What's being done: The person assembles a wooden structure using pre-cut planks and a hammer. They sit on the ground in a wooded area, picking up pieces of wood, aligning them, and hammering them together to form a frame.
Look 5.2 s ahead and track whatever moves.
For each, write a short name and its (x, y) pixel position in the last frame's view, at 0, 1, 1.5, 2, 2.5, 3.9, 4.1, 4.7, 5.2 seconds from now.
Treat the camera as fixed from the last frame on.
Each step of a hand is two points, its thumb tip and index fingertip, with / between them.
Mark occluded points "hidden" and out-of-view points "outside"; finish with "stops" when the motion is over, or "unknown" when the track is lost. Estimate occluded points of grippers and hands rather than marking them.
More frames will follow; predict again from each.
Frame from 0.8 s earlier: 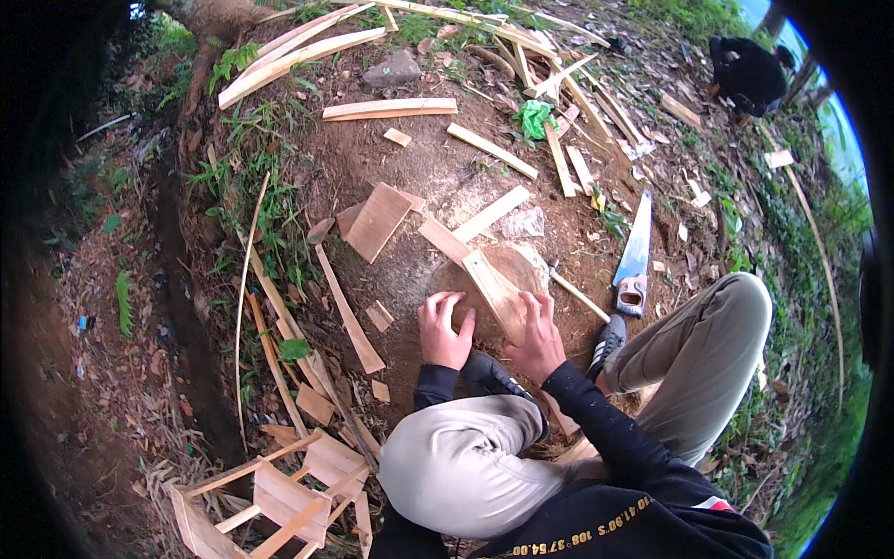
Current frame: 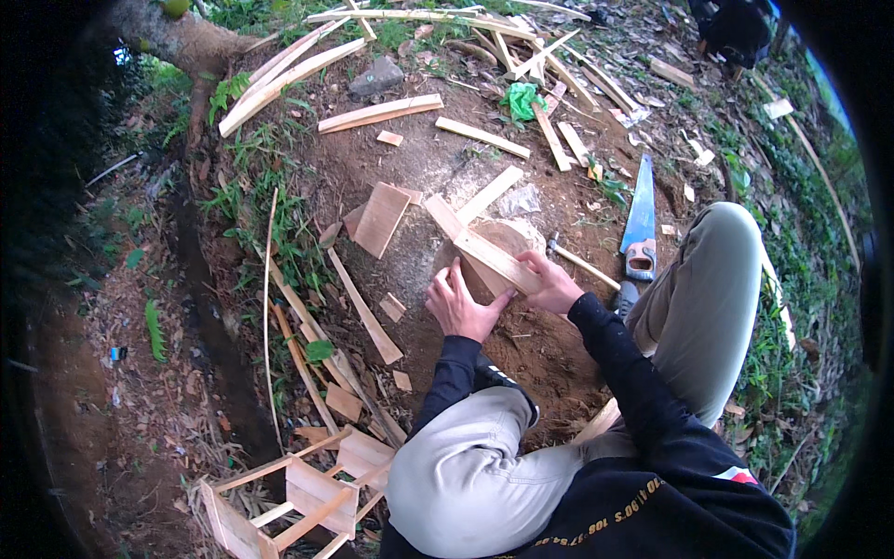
T-shaped piece of two joined wooden planks: (482, 254) (500, 251) (490, 251) (478, 224) (495, 268) (417, 217) (412, 226) (403, 236) (388, 228)
left hand: (507, 293)/(455, 260) (425, 286)/(404, 260) (458, 268)/(433, 260) (435, 260)/(412, 253) (429, 307)/(419, 292) (375, 258)/(379, 248) (365, 267)/(369, 257) (366, 272)/(364, 270) (359, 266)/(365, 252)
right hand: (529, 298)/(519, 261) (533, 294)/(540, 264) (529, 296)/(538, 268) (524, 282)/(538, 248) (522, 313)/(539, 269) (486, 301)/(502, 249) (480, 309)/(497, 252) (406, 238)/(412, 213) (374, 231)/(396, 212)

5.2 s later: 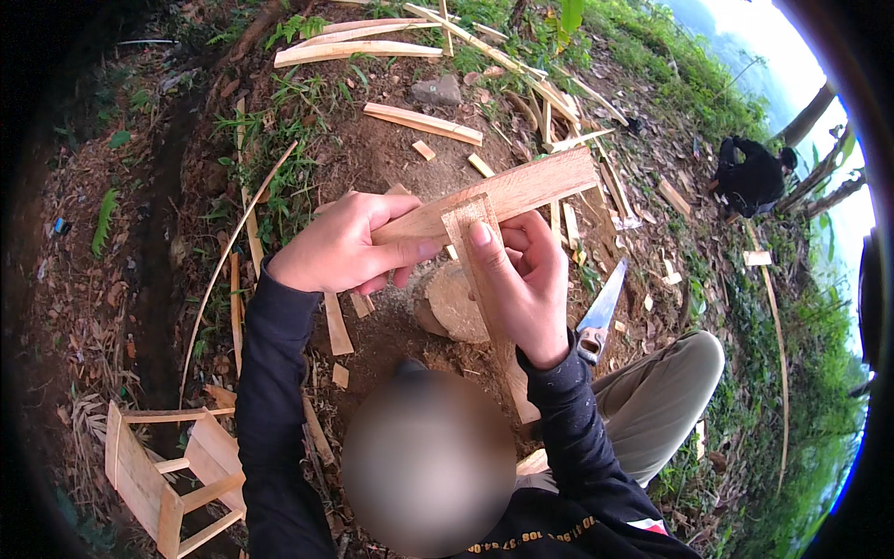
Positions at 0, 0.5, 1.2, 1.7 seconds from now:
T-shaped piece of two joined wooden planks: (475, 232) (529, 228) (637, 262) (583, 239)
left hand: (433, 251)/(433, 241) (456, 217)/(437, 216) (463, 267)/(435, 229) (538, 303)/(525, 253)
right hand: (475, 229)/(484, 223) (538, 231)/(550, 199) (669, 234)/(622, 225) (614, 215)/(573, 212)

